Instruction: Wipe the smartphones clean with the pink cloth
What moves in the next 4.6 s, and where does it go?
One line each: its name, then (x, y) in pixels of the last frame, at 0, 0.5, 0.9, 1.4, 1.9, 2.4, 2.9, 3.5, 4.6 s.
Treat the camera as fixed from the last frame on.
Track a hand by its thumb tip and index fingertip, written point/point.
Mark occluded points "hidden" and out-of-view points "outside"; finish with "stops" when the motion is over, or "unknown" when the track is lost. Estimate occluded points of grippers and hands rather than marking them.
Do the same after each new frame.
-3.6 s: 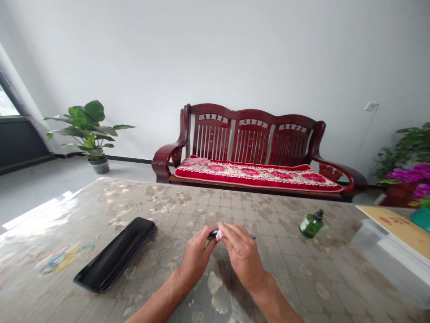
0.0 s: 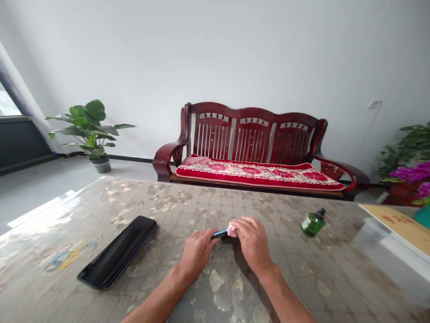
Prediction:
black smartphone with blue edges: (224, 234) (223, 234) (226, 231) (225, 229) (226, 227) (228, 230) (214, 237) (215, 250) (217, 255)
small pink cloth: (232, 230) (227, 235) (245, 223) (248, 220) (251, 222) (255, 220) (232, 235) (225, 243) (222, 251)
left hand: (216, 239)/(217, 238) (216, 238)/(217, 237) (213, 237)/(215, 235) (212, 235)/(213, 233) (211, 235)/(213, 232) (211, 233)/(212, 231) (200, 216)/(197, 213) (205, 224)/(203, 215) (214, 260)/(217, 237)
right hand: (236, 227)/(231, 225) (231, 232)/(225, 228) (250, 222)/(243, 221) (253, 221)/(247, 219) (253, 221)/(248, 217) (255, 216)/(250, 216) (236, 231)/(229, 230) (229, 240)/(222, 241) (227, 248)/(221, 253)

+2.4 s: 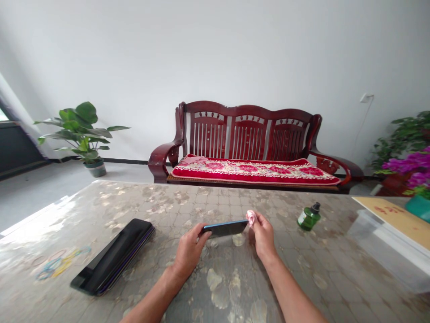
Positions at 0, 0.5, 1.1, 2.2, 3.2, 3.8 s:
black smartphone with blue edges: (225, 229) (211, 236) (213, 249) (215, 254) stops
small pink cloth: (251, 217) (229, 233) (221, 242) (219, 250) (215, 231) (214, 226)
left hand: (208, 232)/(209, 230) (196, 216)/(194, 213) (202, 224)/(200, 215) (212, 259)/(215, 236) (214, 287)/(215, 245) (213, 287)/(215, 249)
right hand: (251, 214)/(247, 214) (232, 229)/(226, 228) (225, 239)/(218, 240) (224, 247)/(218, 251) (218, 229)/(214, 233) (220, 224)/(215, 229)

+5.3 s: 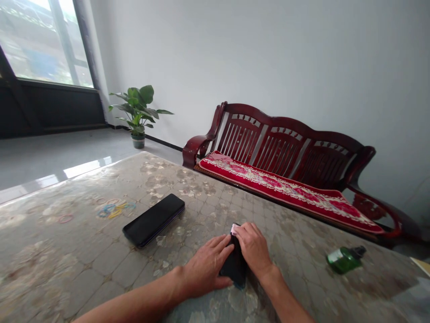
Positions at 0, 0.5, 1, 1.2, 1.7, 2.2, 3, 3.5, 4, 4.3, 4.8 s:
small pink cloth: (234, 230) (236, 235) (238, 238) (247, 222) (239, 240) (241, 239) (242, 243) (235, 238) (235, 233) (239, 223) (243, 225)
right hand: (238, 231)/(233, 231) (239, 239)/(233, 243) (241, 234)/(240, 233) (248, 220)/(247, 219) (244, 244)/(237, 240) (244, 241)/(239, 239) (247, 242)/(241, 246) (241, 235)/(235, 240) (239, 232)/(234, 237) (243, 223)/(238, 229) (248, 227)/(242, 232)

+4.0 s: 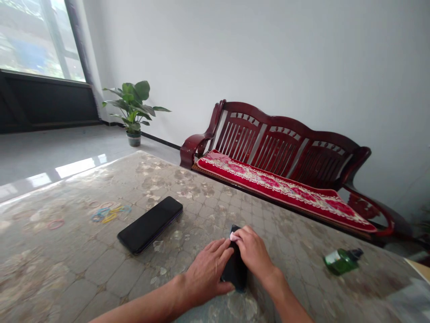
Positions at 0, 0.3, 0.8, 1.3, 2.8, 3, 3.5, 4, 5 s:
small pink cloth: (234, 236) (238, 225) (242, 228) (242, 236) (231, 240) (234, 226) (239, 229) (246, 231) (236, 249)
left hand: (232, 290)/(236, 254) (232, 289)/(235, 254) (232, 288)/(235, 253) (232, 287)/(236, 253) (232, 283)/(235, 257) (232, 283)/(234, 257) (231, 283)/(234, 257) (232, 280)/(233, 258) (229, 275)/(231, 257)
right hand: (238, 235)/(233, 240) (242, 226)/(237, 232) (247, 230)/(241, 235) (247, 237)/(241, 243) (236, 237)/(231, 242) (237, 227)/(233, 232) (242, 228)/(240, 235) (249, 231)/(245, 238) (236, 244)/(234, 250)

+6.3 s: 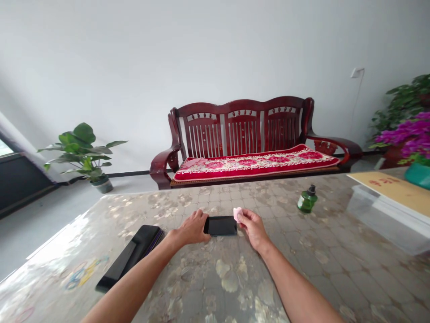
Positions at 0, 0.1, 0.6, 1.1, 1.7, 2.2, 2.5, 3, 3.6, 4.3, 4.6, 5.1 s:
black smartphone with blue edges: (221, 226) (220, 223) (227, 244) (231, 244) (231, 245) (231, 246) (230, 246) (231, 246) (230, 243) (230, 244) (229, 240) (230, 239)
small pink cloth: (238, 214) (237, 214) (233, 221) (230, 223) (226, 222) (223, 221) (222, 224) (223, 224) (229, 230) (227, 235) (225, 207) (225, 206)
left hand: (208, 237)/(210, 221) (210, 238)/(207, 225) (221, 271)/(227, 247) (226, 272)/(230, 254) (227, 270)/(231, 253) (228, 270)/(231, 253) (227, 269)/(231, 253) (227, 270)/(231, 253) (227, 269)/(231, 253) (228, 268)/(230, 254) (223, 262)/(223, 243) (237, 269)/(222, 240)
right hand: (237, 215)/(236, 213) (237, 215)/(236, 213) (230, 220)/(231, 223) (235, 222)/(230, 228) (230, 220)/(227, 226) (227, 219)/(224, 226) (226, 222)/(223, 228) (227, 222)/(223, 228) (234, 228)/(230, 234) (227, 230)/(227, 237) (225, 206)/(225, 210) (225, 205)/(225, 209)

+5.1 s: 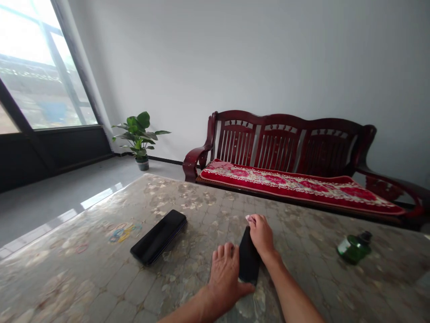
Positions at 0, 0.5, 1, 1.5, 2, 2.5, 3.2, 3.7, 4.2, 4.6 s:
black smartphone with blue edges: (249, 256) (252, 254) (248, 244) (242, 239) (243, 238) (241, 238) (241, 236) (250, 232) (250, 229) (249, 222)
small pink cloth: (250, 218) (257, 216) (264, 214) (258, 219) (261, 222) (259, 220) (264, 220) (266, 226) (264, 226) (269, 218)
left hand: (252, 292)/(240, 252) (249, 288)/(243, 246) (239, 256)/(242, 238) (232, 246)/(237, 237) (232, 245)/(236, 238) (230, 243)/(234, 236) (226, 242)/(231, 236) (245, 236)/(245, 232) (250, 224)/(248, 226) (250, 212)/(249, 212)
right hand: (250, 218)/(249, 222) (259, 214)/(256, 216) (266, 213)/(263, 214) (261, 222)/(255, 223) (263, 224)/(257, 225) (263, 222)/(256, 224) (266, 218)/(262, 224) (263, 221)/(263, 232) (262, 221)/(263, 232) (269, 211)/(264, 220)

